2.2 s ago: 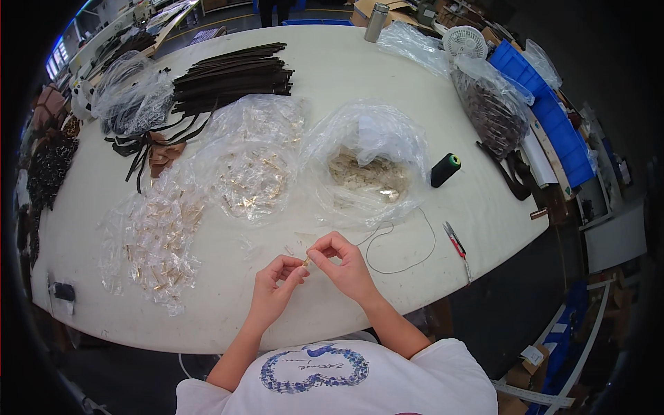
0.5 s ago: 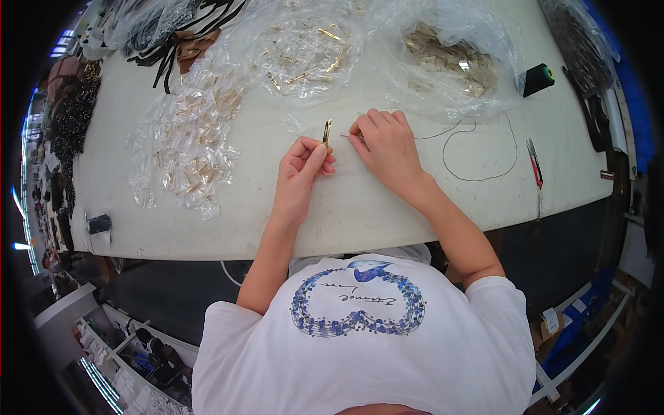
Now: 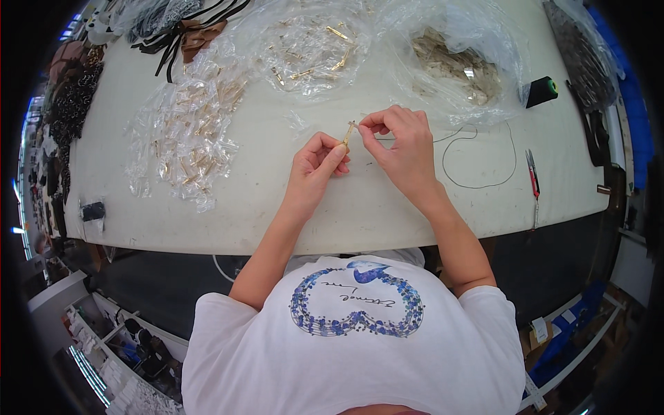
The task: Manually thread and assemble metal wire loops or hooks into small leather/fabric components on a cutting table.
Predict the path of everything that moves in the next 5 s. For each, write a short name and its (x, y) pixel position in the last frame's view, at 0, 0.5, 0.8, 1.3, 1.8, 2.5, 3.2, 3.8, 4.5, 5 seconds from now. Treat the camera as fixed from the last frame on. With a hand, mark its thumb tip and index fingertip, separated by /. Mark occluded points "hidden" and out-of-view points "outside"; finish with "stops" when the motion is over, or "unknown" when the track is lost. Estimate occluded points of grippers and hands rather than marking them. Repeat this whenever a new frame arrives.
small gold metal bar: (349, 134) (350, 129) (352, 131) (349, 127) (351, 135) (355, 123) (368, 146) (363, 144) (346, 142) (337, 157)
left hand: (342, 148)/(343, 153) (344, 142)/(346, 148) (346, 145)/(348, 151) (342, 143)/(344, 146) (344, 147)/(346, 150) (346, 137)/(350, 137) (357, 154)/(358, 155) (352, 152)/(354, 154) (339, 146)/(339, 143) (331, 154)/(328, 150)
right hand: (365, 132)/(368, 130) (357, 142)/(362, 137) (362, 144)/(365, 140) (381, 118)/(382, 111) (378, 127)/(373, 119) (403, 100)/(403, 85) (380, 125)/(369, 114) (371, 127)/(362, 120) (381, 127)/(380, 115) (400, 143)/(399, 132)

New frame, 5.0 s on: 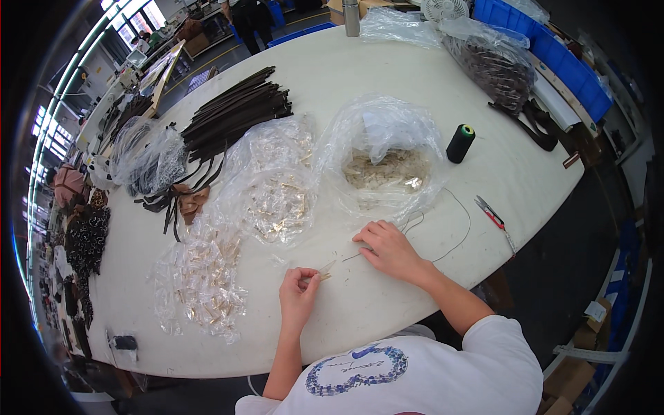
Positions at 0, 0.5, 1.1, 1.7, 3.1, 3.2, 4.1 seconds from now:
thin black cord: (434, 260) (432, 250) (408, 261) (406, 262) (404, 263) (404, 264) (409, 262)
left hand: (318, 276)/(315, 274) (313, 272)/(307, 259) (337, 267)/(347, 259) (335, 267)/(338, 266) (335, 263)/(336, 253) (333, 263)/(336, 254) (337, 275)/(343, 274)
right hand: (365, 250)/(361, 242) (374, 239)/(370, 235) (360, 264)/(361, 258) (356, 256)/(347, 245) (346, 256)/(346, 255) (346, 255)/(345, 257) (349, 269)/(344, 266)

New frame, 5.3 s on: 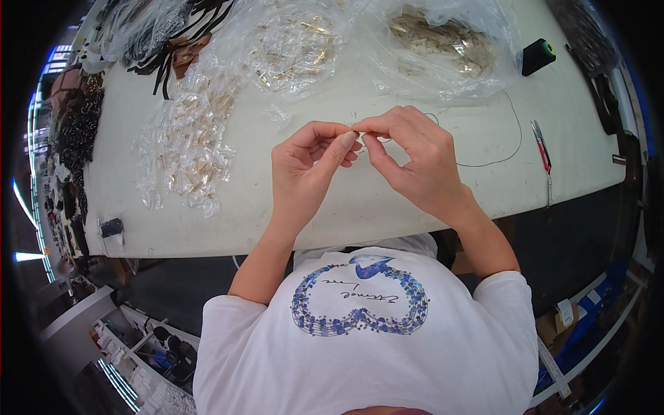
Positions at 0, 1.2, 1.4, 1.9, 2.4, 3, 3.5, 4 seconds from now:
left hand: (349, 139)/(352, 134) (353, 144)/(356, 143) (355, 148)/(356, 145) (359, 152)/(362, 150) (363, 149)/(364, 146) (358, 151)/(360, 146) (357, 150)/(360, 146) (358, 146)/(360, 140)
right hand: (369, 141)/(369, 134) (372, 145)/(375, 141) (376, 144)/(373, 139) (377, 152)/(381, 146) (382, 144)/(385, 141) (383, 138)/(369, 126) (378, 145)/(370, 139) (378, 139)/(375, 135)

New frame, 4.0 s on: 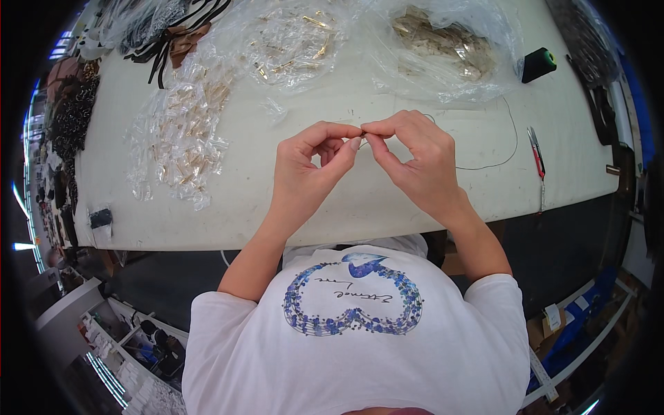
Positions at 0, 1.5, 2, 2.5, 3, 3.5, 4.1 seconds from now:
left hand: (354, 144)/(357, 138) (351, 137)/(356, 129) (351, 129)/(351, 124) (356, 132)/(356, 126) (357, 131)/(356, 127) (355, 128)/(357, 124) (361, 135)/(361, 129)

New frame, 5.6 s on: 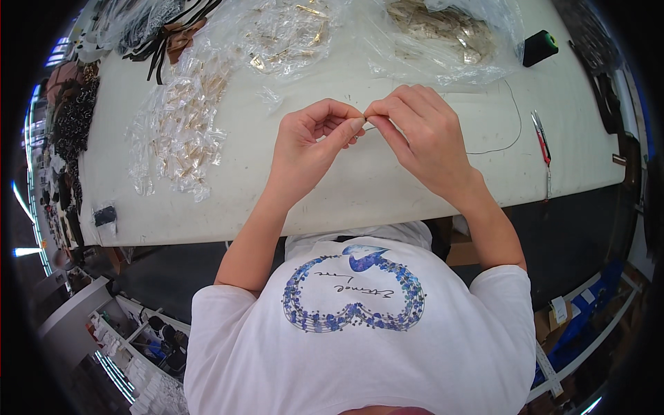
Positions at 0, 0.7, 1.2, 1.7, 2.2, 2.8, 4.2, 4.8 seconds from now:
right hand: (379, 120)/(382, 116) (387, 120)/(391, 117) (394, 115)/(395, 112) (385, 126)/(378, 111) (381, 124)/(384, 120) (383, 124)/(386, 120) (373, 116)/(374, 111) (373, 120)/(378, 115)

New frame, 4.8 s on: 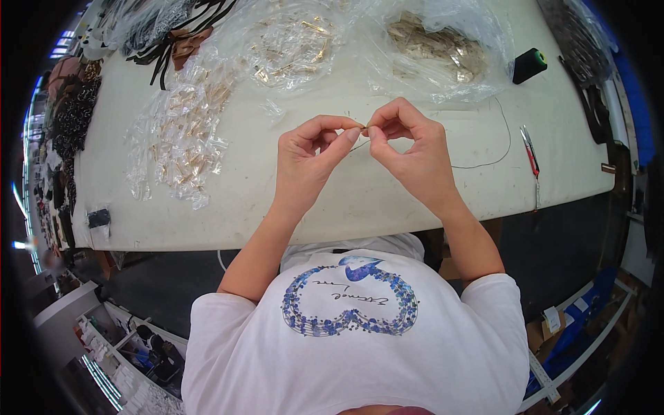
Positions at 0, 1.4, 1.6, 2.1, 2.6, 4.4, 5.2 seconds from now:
thin black cord: (461, 167) (428, 175) (425, 171) (420, 165) (424, 167) (430, 176) (454, 170)
left hand: (353, 137)/(354, 127) (306, 115)/(313, 109) (307, 111)/(312, 103) (304, 113)/(309, 106) (310, 115)/(313, 110) (317, 148)/(322, 144) (332, 116)/(333, 116)
right hand: (372, 134)/(377, 129) (327, 119)/(329, 110) (322, 112)/(325, 104) (319, 110)/(320, 100) (326, 110)/(325, 104) (338, 145)/(337, 140) (348, 113)/(347, 107)

